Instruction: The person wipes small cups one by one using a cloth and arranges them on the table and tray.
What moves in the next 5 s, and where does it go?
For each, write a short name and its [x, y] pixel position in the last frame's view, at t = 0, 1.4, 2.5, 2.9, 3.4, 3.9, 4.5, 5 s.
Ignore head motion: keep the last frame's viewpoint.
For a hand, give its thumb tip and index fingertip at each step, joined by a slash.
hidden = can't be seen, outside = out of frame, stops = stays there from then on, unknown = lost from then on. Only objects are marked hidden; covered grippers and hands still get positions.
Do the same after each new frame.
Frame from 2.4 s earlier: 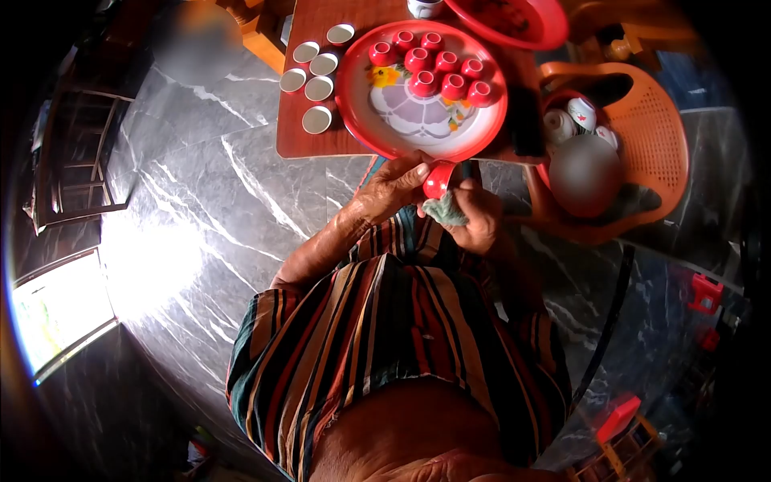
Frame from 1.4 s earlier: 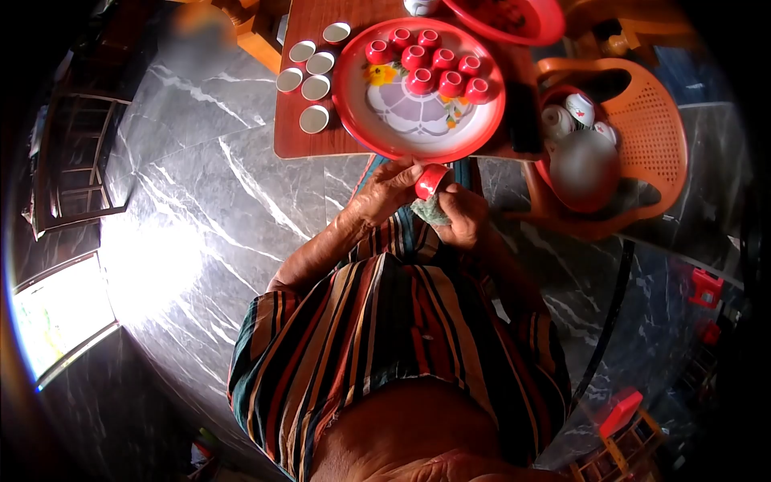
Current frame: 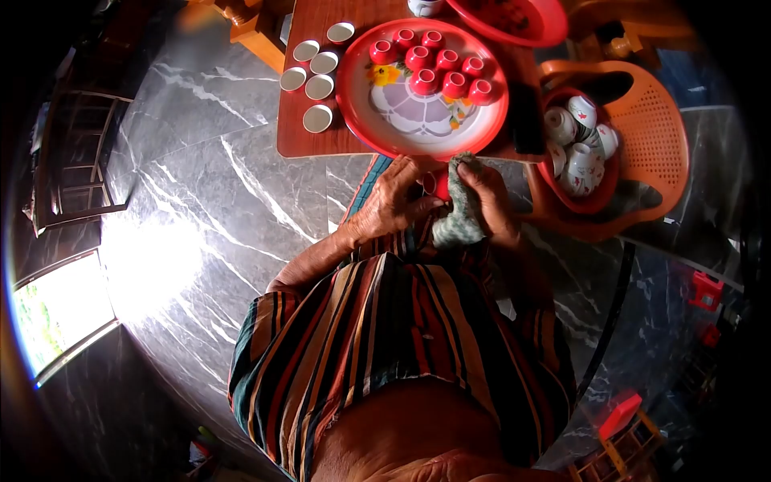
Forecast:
small red cup with white inside: [436, 184] [441, 180] [439, 177] [436, 178] [431, 178] [430, 190] [428, 184] [409, 183]
green cloth: [459, 211] [447, 207] [443, 204] [460, 214] [434, 210] [453, 212] [430, 210] [436, 207]
left hand: [439, 205]/[446, 167] [430, 166]/[442, 163] [427, 173]/[437, 159] [434, 199]/[445, 167] [423, 176]/[437, 160] [431, 204]/[438, 168] [418, 170]/[433, 165] [414, 199]/[406, 160]
right hand: [462, 170]/[453, 167] [439, 210]/[446, 194] [434, 207]/[438, 191] [461, 171]/[454, 162] [435, 211]/[435, 196] [459, 165]/[451, 160] [426, 217]/[428, 195] [438, 169]/[433, 175]

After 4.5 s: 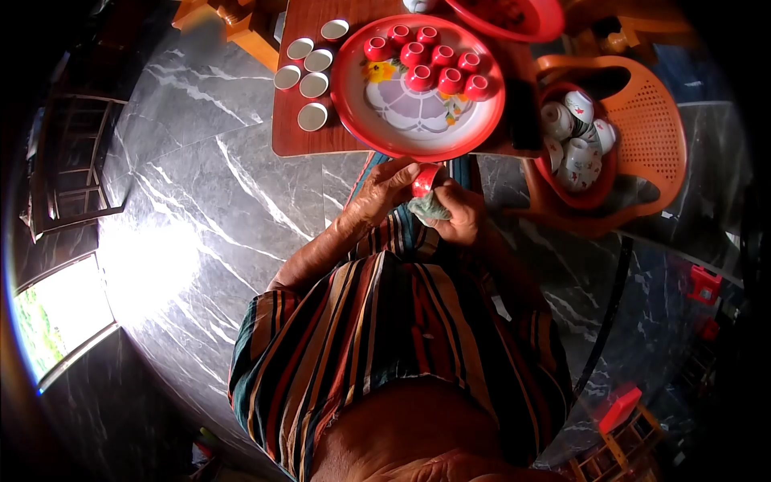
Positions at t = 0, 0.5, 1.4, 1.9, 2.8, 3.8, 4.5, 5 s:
small red cup with white inside: [425, 181] [406, 181] [377, 102] [373, 101] [366, 98] stops
small red cup with white inside: [419, 77] [419, 77] [419, 77] [419, 77] [439, 152] [441, 188] [455, 179] [443, 188]
green cloth: [428, 207] [433, 203] [450, 207] [447, 205] [467, 154] [453, 201] [450, 225] [453, 199]
left hand: [415, 166]/[430, 161] [411, 196]/[403, 157] [385, 114]/[367, 89] [401, 106]/[385, 69] [431, 125]/[445, 144] [452, 181]/[451, 173] [451, 206]/[448, 159] [450, 193]/[438, 176]
right hand: [423, 214]/[425, 192] [435, 165]/[430, 172] [467, 179]/[453, 179] [470, 182]/[453, 182] [463, 165]/[469, 131] [460, 184]/[459, 159] [450, 182]/[445, 174] [455, 183]/[454, 163]

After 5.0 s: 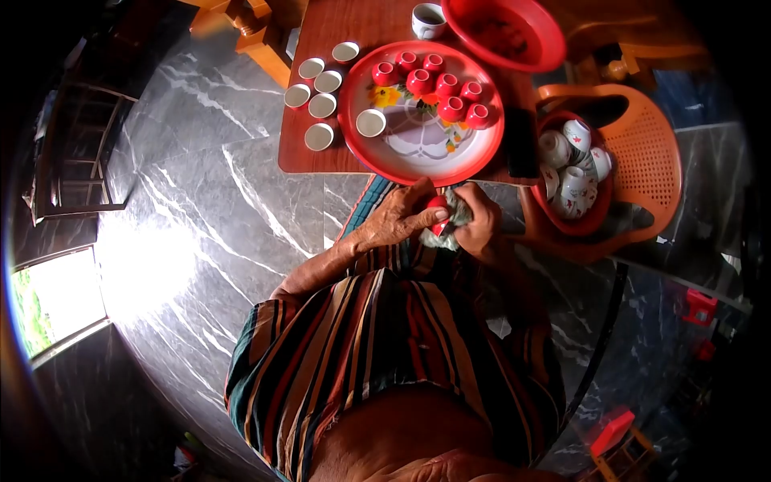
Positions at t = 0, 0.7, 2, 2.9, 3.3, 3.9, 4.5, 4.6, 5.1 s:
small red cup with white inside: [438, 213] [438, 216] [429, 210] [428, 223] [434, 198] [425, 214] [436, 206] [434, 206] [430, 195]
green cloth: [448, 224] [453, 220] [440, 217] [440, 226] [428, 235] [439, 220] [434, 240] [436, 234] [422, 232]
left hand: [445, 218]/[435, 201] [437, 214]/[435, 200] [432, 205]/[425, 195] [433, 211]/[427, 208] [429, 216]/[426, 184] [430, 212]/[435, 198] [433, 227]/[428, 186] [433, 217]/[431, 189] [431, 208]/[420, 187]
right hand: [451, 209]/[451, 190] [449, 214]/[451, 194] [433, 207]/[436, 193] [436, 219]/[440, 204] [432, 222]/[424, 196] [441, 208]/[440, 192] [435, 219]/[436, 187] [438, 206]/[445, 179] [428, 205]/[426, 191]

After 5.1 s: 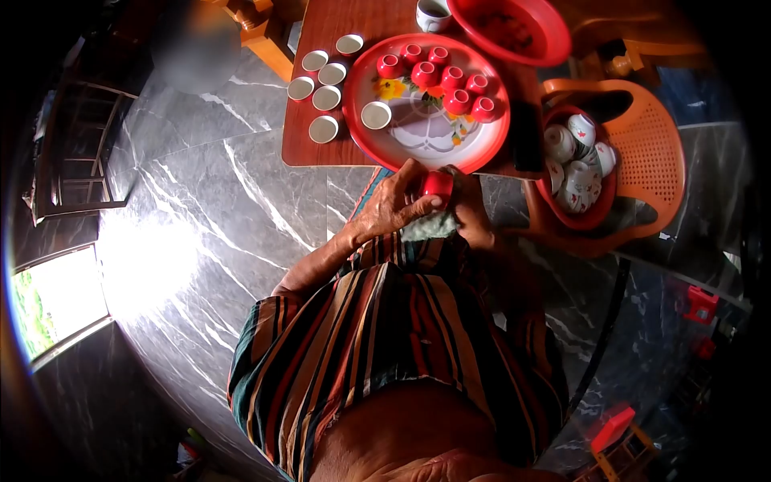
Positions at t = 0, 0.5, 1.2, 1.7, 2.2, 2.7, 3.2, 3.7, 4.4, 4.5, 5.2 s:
small red cup with white inside: [437, 188] [441, 198] [430, 203] [436, 181] [428, 198] [427, 221] [448, 204] [433, 214] [449, 209] [454, 209] [447, 196]
green cloth: [429, 225] [440, 227] [434, 233] [445, 218] [453, 222] [443, 216] [463, 195] [448, 216] [462, 206] [475, 196] [458, 197]
left hand: [439, 201]/[428, 180] [440, 207]/[439, 179] [430, 175]/[438, 199] [435, 199]/[435, 166] [421, 172]/[433, 191] [435, 191]/[441, 210] [439, 223]/[448, 189] [437, 189]/[442, 214] [441, 226]/[448, 191] [439, 212]/[441, 192] [441, 215]/[445, 178]
right hand: [434, 199]/[433, 184] [444, 202]/[448, 178] [440, 239]/[433, 215] [441, 197]/[453, 187] [447, 225]/[447, 198] [437, 218]/[439, 192] [428, 217]/[432, 201] [437, 207]/[451, 207] [453, 203]/[448, 200] [460, 205]/[460, 197] [429, 215]/[430, 189]

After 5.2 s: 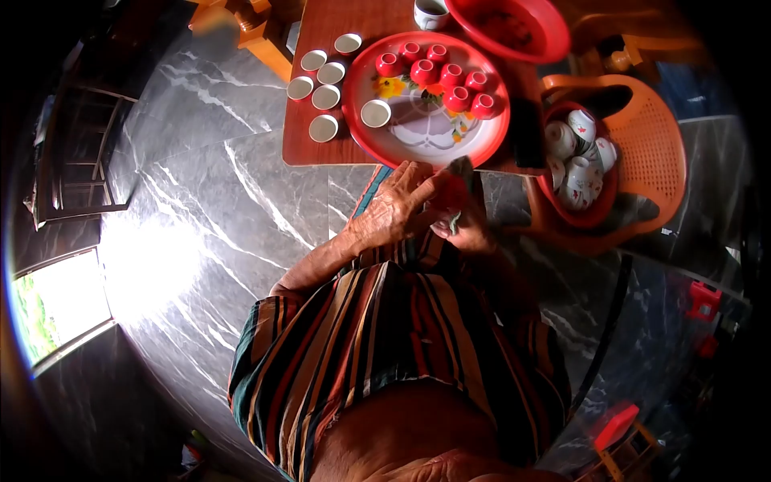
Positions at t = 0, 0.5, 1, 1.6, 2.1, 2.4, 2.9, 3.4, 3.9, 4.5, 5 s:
small red cup with white inside: [448, 193] [429, 211] [443, 196] [425, 219] [443, 197] [431, 173] [439, 183] [436, 184] [437, 184] [441, 186] [417, 159]
green cloth: [459, 193] [446, 214] [454, 192] [438, 228] [470, 185] [490, 141] [473, 128] [473, 128] [473, 128] [473, 128] [473, 135]
left hand: [442, 212]/[446, 175] [432, 186]/[441, 205] [436, 213]/[440, 183] [432, 196]/[436, 202] [450, 216]/[445, 179] [434, 176]/[425, 164] [442, 183]/[438, 169] [439, 183]/[435, 164] [439, 183]/[434, 168] [433, 179]/[435, 168] [403, 140]/[414, 147]
right hand: [431, 212]/[431, 186] [438, 208]/[444, 193] [442, 199]/[439, 186] [434, 224]/[439, 206] [443, 202]/[442, 183] [465, 149]/[477, 127] [512, 138]/[541, 127] [513, 128]/[544, 117] [511, 128]/[548, 113] [444, 151]/[438, 124] [449, 161]/[456, 139]

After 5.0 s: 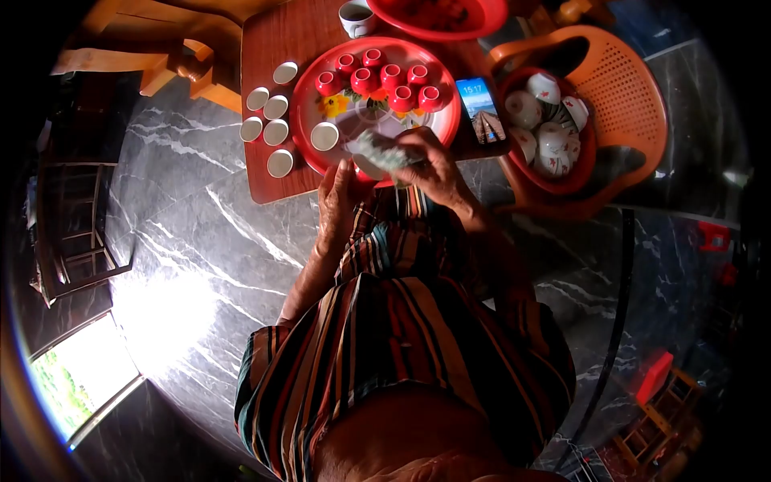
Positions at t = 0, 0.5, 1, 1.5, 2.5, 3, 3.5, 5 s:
small red cup with white inside: [364, 176] [371, 172] [363, 173] [357, 175] [387, 187] [392, 192] [390, 197] [406, 201]
green cloth: [383, 151] [389, 173] [391, 189] [381, 186] [393, 238] [401, 231] [388, 192] [401, 242]
left hand: [344, 162]/[360, 164] [370, 172]/[369, 157] [382, 175]/[373, 170] [331, 161]/[356, 171] [398, 191]/[376, 173] [396, 195]/[378, 181] [392, 190]/[380, 188] [407, 216]/[393, 182]
right hand: [394, 170]/[396, 146] [386, 181]/[380, 151] [385, 189]/[380, 161] [415, 185]/[392, 145] [384, 184]/[378, 179] [391, 195]/[392, 182] [389, 189]/[396, 166] [402, 184]/[399, 194]

